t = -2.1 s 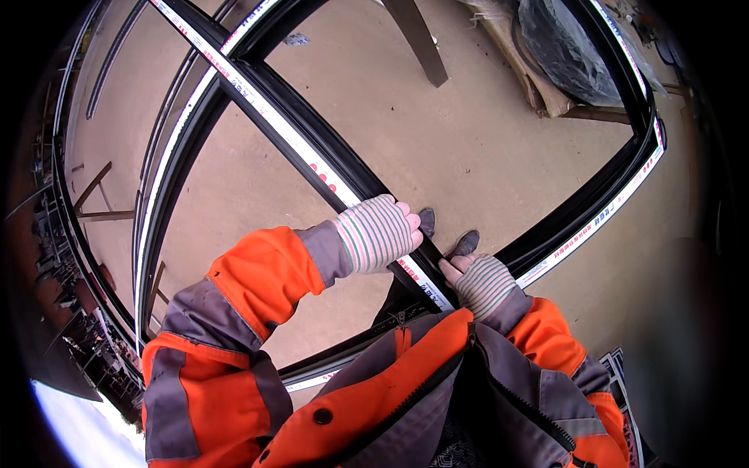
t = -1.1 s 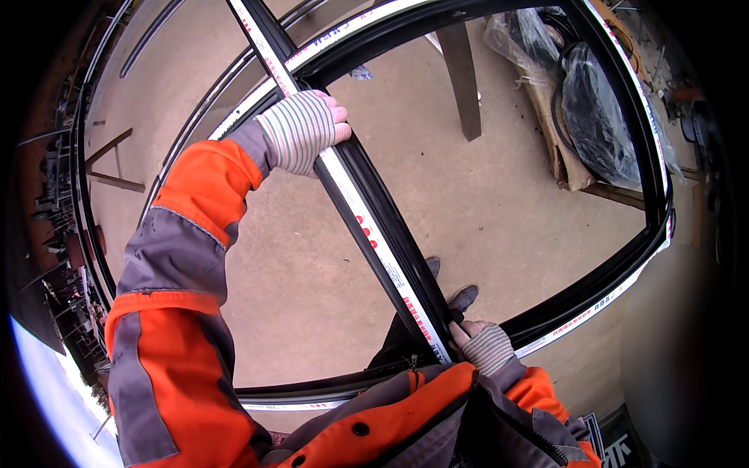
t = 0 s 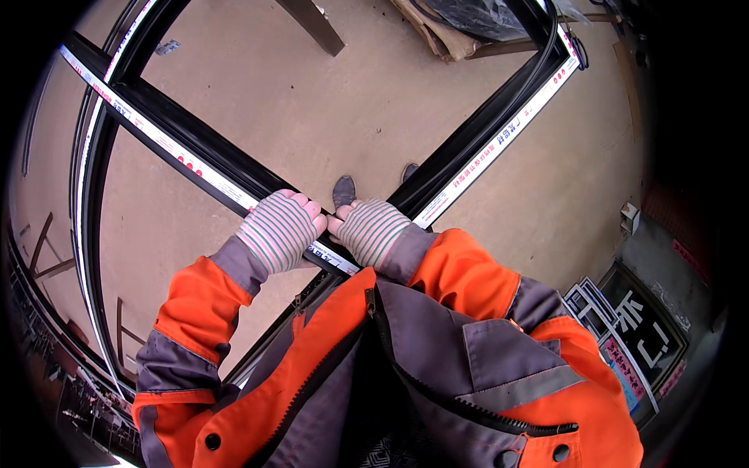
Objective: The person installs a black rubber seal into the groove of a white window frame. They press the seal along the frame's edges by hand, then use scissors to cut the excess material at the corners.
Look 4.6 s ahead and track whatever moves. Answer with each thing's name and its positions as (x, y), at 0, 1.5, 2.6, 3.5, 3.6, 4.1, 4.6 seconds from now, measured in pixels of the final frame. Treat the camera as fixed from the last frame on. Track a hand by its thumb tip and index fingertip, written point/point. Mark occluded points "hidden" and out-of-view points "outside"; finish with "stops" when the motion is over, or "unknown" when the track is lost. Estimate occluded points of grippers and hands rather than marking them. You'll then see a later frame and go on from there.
black rubber seal strip: (328, 220) (379, 218) (359, 223) (344, 225) stops
left hand: (312, 257)/(311, 226) (299, 254)/(309, 219) (293, 254)/(314, 214) (291, 256)/(315, 213) (293, 255)/(315, 212) (302, 252)/(317, 217) (320, 248)/(323, 234)
right hand: (341, 238)/(341, 229) (400, 185)/(389, 180) (362, 212)/(369, 198) (354, 217)/(356, 200) (354, 217)/(356, 202) (357, 216)/(360, 199) (356, 220)/(351, 204)

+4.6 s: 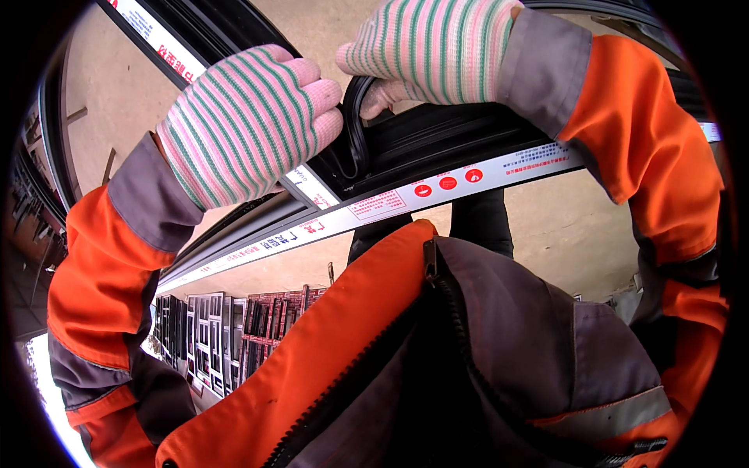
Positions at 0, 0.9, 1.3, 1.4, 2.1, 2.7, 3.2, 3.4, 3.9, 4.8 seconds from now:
black rubber seal strip: (353, 117) (365, 111) (376, 115) (377, 116) (365, 179) (375, 149) (378, 147) (378, 146) (385, 138) (426, 128)
left hand: (298, 133)/(313, 112) (319, 138)/(329, 127) (325, 136)/(328, 129) (324, 133)/(333, 128) (317, 185)/(348, 134) (296, 219)/(338, 135) (271, 194)/(316, 94) (277, 191)/(314, 96) (338, 209)/(353, 139) (338, 192)/(336, 133)
right hand: (380, 107)/(385, 78) (387, 95)/(399, 70) (396, 112)/(409, 82) (399, 121)/(409, 90) (392, 143)/(402, 110) (396, 139)/(418, 107) (384, 130)/(398, 103) (386, 131)/(398, 103) (391, 130)/(399, 103) (500, 109)/(483, 86)

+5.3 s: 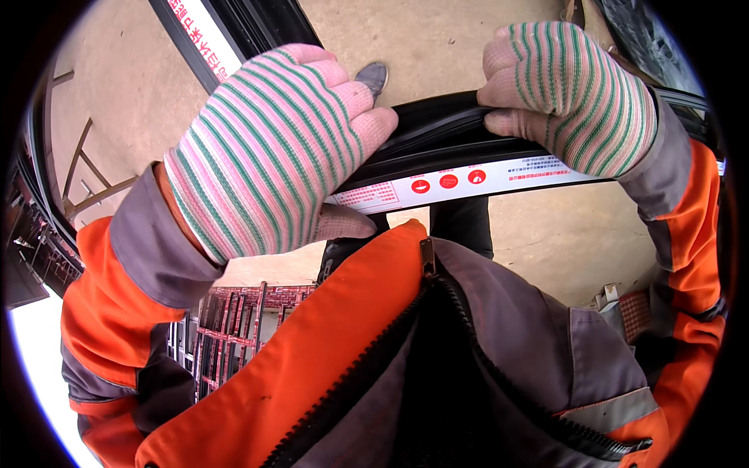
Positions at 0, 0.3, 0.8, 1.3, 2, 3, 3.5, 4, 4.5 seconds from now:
black rubber seal strip: (445, 122) (448, 128) (438, 131) (432, 132) (511, 106) (520, 93) (520, 96) (530, 108) (531, 102)
left hand: (370, 181)/(360, 124) (415, 189)/(394, 138) (411, 189)/(388, 142) (408, 194)/(381, 144) (378, 185)/(351, 142) (457, 153)/(437, 104) (466, 158)/(437, 112) (465, 165)/(446, 119) (503, 154)/(488, 114)
right hand: (492, 126)/(488, 103) (482, 125)/(488, 105) (478, 127)/(491, 109) (475, 124)/(488, 105) (570, 141)/(581, 80) (559, 137)/(566, 94) (565, 135)/(567, 94) (569, 143)/(570, 113) (566, 141)/(566, 108)

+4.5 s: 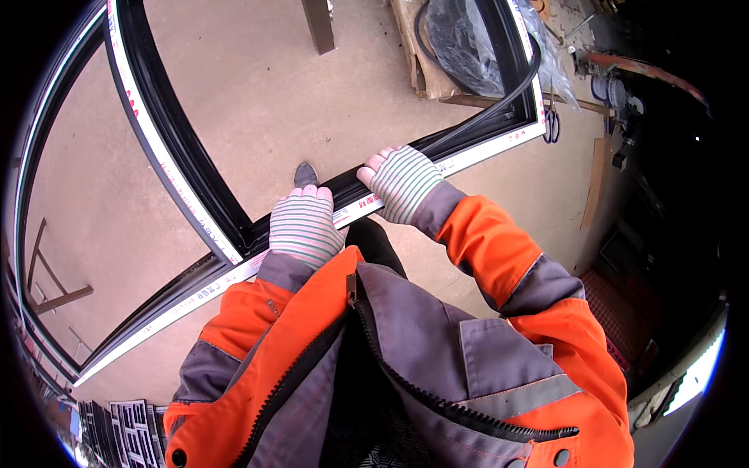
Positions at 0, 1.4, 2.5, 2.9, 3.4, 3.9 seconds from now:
black rubber seal strip: (349, 185) (402, 154) (405, 159) (412, 158) stops
left hand: (340, 219)/(325, 200) (336, 214)/(321, 194) (359, 213)/(340, 190) (382, 204)/(364, 181) (393, 195)/(377, 174) (399, 194)/(383, 171)
right hand: (378, 198)/(373, 179) (440, 165)/(435, 139) (447, 163)/(439, 143) (444, 165)/(438, 146) stops

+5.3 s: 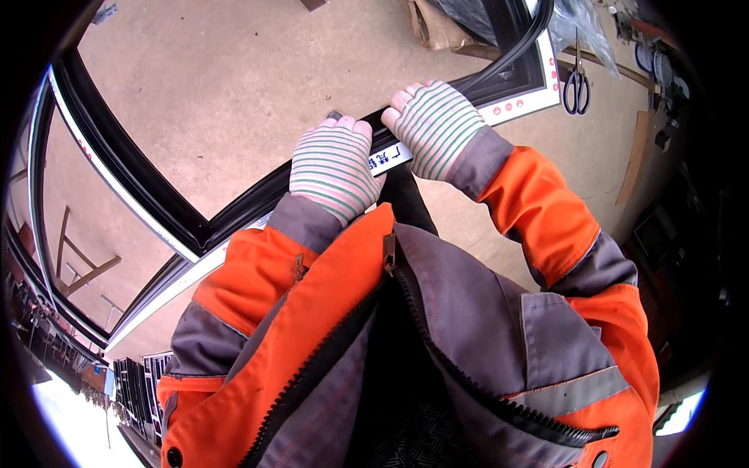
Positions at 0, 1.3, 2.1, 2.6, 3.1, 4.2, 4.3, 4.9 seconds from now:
black rubber seal strip: (378, 131) (375, 126) (346, 141) (371, 122) (401, 99) (487, 57) (498, 60) (522, 82)
scissors with dark blue handles: (577, 77) (577, 77) (577, 77) (577, 77) (577, 77) (554, 72) (552, 72) (558, 141)
left hand: (378, 169)/(362, 139) (377, 165)/(366, 135) (312, 193)/(285, 173) (297, 194)/(268, 181) (296, 194)/(268, 178) (485, 44)/(485, 74) (500, 45)/(497, 77) (515, 85)/(498, 87)
right hand: (409, 144)/(397, 122) (402, 145)/(392, 127) (399, 140)/(385, 128) (420, 126)/(409, 107) (555, 104)/(576, 77) (552, 88)/(567, 88) (551, 89)/(566, 88) (559, 153)/(565, 155)

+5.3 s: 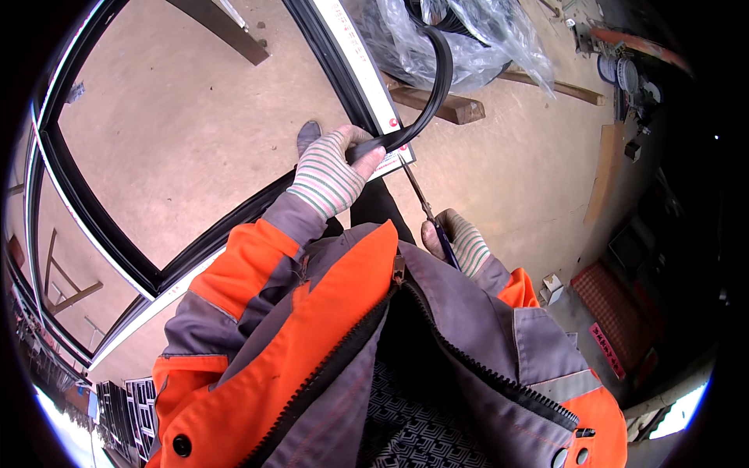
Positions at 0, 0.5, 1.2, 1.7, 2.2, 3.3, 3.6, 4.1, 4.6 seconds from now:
scissors with dark blue handles: (427, 211) (416, 200) (415, 199) (416, 197) (415, 194) (411, 192) (406, 188) (407, 181) (406, 176)
left hand: (377, 154)/(365, 147) (382, 154)/(369, 144) (382, 155)/(369, 147) (383, 156)/(370, 147) (379, 158)/(368, 146) (376, 152)/(365, 139) (376, 155)/(360, 144) (376, 157)/(361, 140) (375, 150)/(359, 131)
right hand: (419, 226)/(434, 235) (404, 214)/(422, 227) (402, 217)/(424, 227) (404, 214)/(424, 225) (401, 208)/(421, 220) (398, 205)/(415, 224) (393, 205)/(416, 222) (394, 195)/(418, 206) (391, 184)/(411, 198)

